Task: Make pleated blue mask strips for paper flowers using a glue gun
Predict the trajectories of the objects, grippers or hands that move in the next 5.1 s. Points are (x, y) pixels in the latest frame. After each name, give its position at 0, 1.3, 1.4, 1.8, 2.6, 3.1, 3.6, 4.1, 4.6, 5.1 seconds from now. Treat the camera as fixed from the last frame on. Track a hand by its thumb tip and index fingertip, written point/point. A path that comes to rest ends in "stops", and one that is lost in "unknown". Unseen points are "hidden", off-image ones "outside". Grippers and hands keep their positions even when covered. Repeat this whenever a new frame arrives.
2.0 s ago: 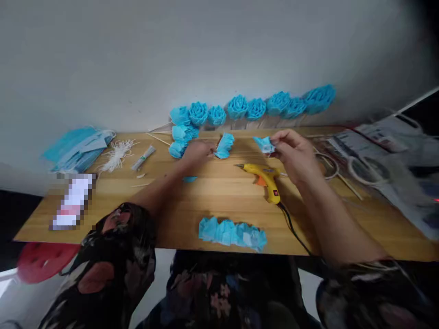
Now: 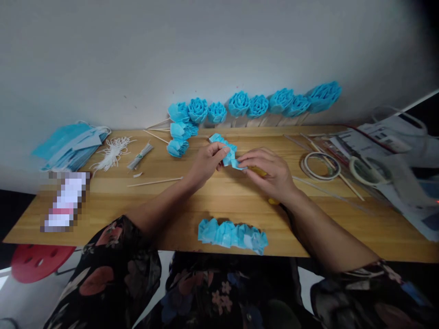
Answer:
folded blue mask petal: (235, 164) (227, 173) stops
folded blue mask petal: (230, 155) (244, 161) (244, 161) (241, 155) (241, 156) (244, 156) (243, 158) (241, 161) (242, 156) (240, 156)
left hand: (229, 147)/(226, 156) (234, 160)/(233, 174) (235, 152)/(234, 169) (235, 159)/(228, 165) (240, 161)/(234, 164) (235, 162)/(235, 165) (236, 163)/(235, 164) (231, 166)/(232, 167) (233, 147)/(233, 153) (238, 161)/(232, 160)
right hand: (241, 170)/(236, 171) (246, 156)/(243, 153) (245, 156)/(243, 153) (255, 149)/(243, 148) (245, 163)/(240, 151) (242, 164)/(248, 173) (242, 164)/(250, 177) (240, 167)/(250, 180) (241, 161)/(241, 169) (239, 168)/(235, 159)

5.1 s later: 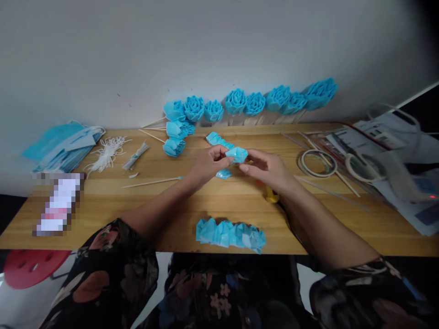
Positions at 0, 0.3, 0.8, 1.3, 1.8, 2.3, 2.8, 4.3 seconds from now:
yellow hot glue gun: (270, 191) (270, 191) (270, 191) (270, 191) (270, 191) (270, 191) (270, 191) (279, 145)
folded blue mask petal: (223, 174) (223, 174) (223, 174) (222, 174) (228, 164) (240, 159) (236, 163) (223, 178)
folded blue mask petal: (237, 154) (239, 159) (240, 169) (230, 195) (238, 192) stops
left hand: (236, 159)/(229, 159) (239, 164)/(230, 163) (230, 153)/(227, 158) (220, 169)/(216, 170) (222, 159)/(219, 162) (226, 150)/(223, 156) (231, 158)/(232, 153) (215, 159)/(222, 158)
right hand: (236, 167)/(233, 158) (245, 155)/(243, 149) (243, 160)/(242, 161) (231, 186)/(229, 189) (236, 170)/(234, 175) (248, 154)/(247, 148) (246, 154)/(241, 153) (268, 151)/(282, 166)

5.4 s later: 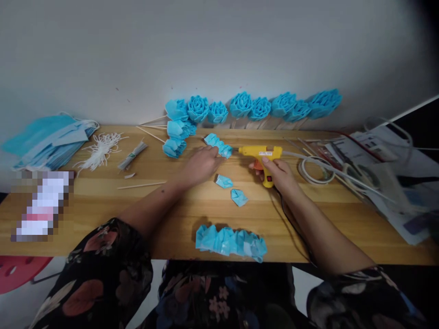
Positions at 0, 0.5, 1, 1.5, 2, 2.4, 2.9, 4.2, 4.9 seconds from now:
yellow hot glue gun: (264, 156) (275, 151) (283, 150) (301, 155) (306, 156) (312, 157) (315, 157) (290, 152) (277, 152)
short pleated blue mask strip: (219, 145) (219, 146) (224, 152) (228, 161) (233, 161) (236, 163) (235, 156) (230, 160) (224, 153)
left hand: (222, 162)/(219, 162) (219, 162)/(219, 164) (220, 154)/(219, 154) (223, 161)/(221, 157) (230, 160)/(227, 165) (234, 158)/(230, 162) (267, 173)/(256, 176) (219, 149)/(216, 149) (210, 143)/(212, 145)
right hand: (259, 157)/(251, 168) (274, 147)/(261, 162) (280, 142)/(266, 159) (289, 144)/(267, 160) (290, 142)/(269, 159) (294, 140)/(270, 161) (296, 142)/(271, 159) (281, 145)/(269, 170) (274, 147)/(264, 172)

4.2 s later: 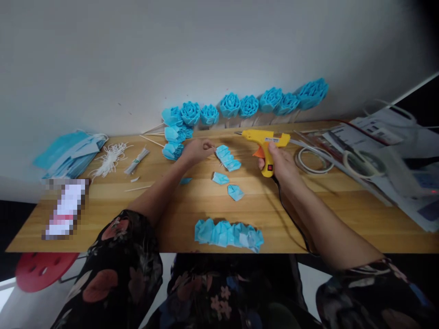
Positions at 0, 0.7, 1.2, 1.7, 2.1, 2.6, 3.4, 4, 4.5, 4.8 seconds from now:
yellow hot glue gun: (266, 143) (262, 145) (255, 152) stops
short pleated blue mask strip: (227, 158) (221, 153) (220, 151) (219, 151) (218, 151) (219, 151) (219, 152) (212, 150) stops
left hand: (215, 149)/(213, 150) (206, 144)/(209, 146) (207, 137)/(207, 146) (206, 139)/(208, 137) (203, 139)/(210, 139) (206, 158)/(213, 155) (205, 158)/(214, 157) (202, 152)/(207, 152) (209, 158)/(212, 160) unknown
right hand: (268, 138)/(261, 164) (262, 141)/(258, 166) (250, 151)/(256, 170) (250, 150)/(255, 171) (252, 149)/(255, 169) (252, 148)/(248, 160) (252, 147)/(248, 163) stops

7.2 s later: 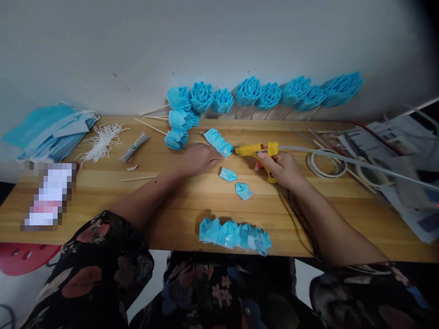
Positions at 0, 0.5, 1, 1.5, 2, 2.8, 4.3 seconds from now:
yellow hot glue gun: (261, 153) (263, 152) (259, 154) (261, 151) (273, 147) (276, 151) (276, 151)
folded blue mask petal: (228, 175) (228, 175) (228, 175) (228, 175) (228, 175) (227, 175) (228, 156)
right hand: (256, 153)/(257, 171) (259, 153)/(259, 171) (254, 156)/(256, 173) (256, 155)/(258, 170) (273, 138)/(266, 159) (235, 178)/(233, 178) (236, 151)/(231, 150)

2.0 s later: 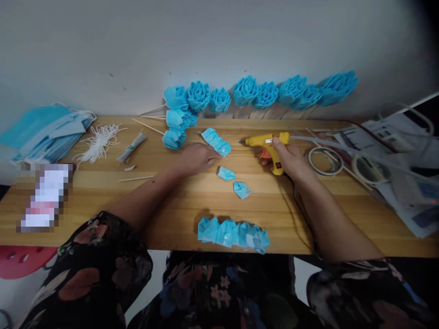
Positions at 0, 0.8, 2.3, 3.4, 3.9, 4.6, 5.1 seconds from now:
short pleated blue mask strip: (216, 143) (216, 143) (217, 142) (216, 140) (219, 143) (217, 143) (226, 123)
folded blue mask petal: (226, 174) (225, 174) (227, 155) (226, 157) (228, 155) (227, 153) (229, 142)
left hand: (215, 158)/(221, 159) (213, 157)/(220, 158) (211, 157)/(221, 159) (214, 155)/(223, 155) (213, 156)/(223, 158) (214, 158)/(220, 159) (207, 121)/(208, 132)
right hand: (271, 136)/(264, 158) (233, 177)/(231, 177) (233, 150)/(229, 150) (234, 156)/(221, 156) (243, 149)/(230, 143) (230, 143)/(230, 146) (240, 134)/(238, 136)

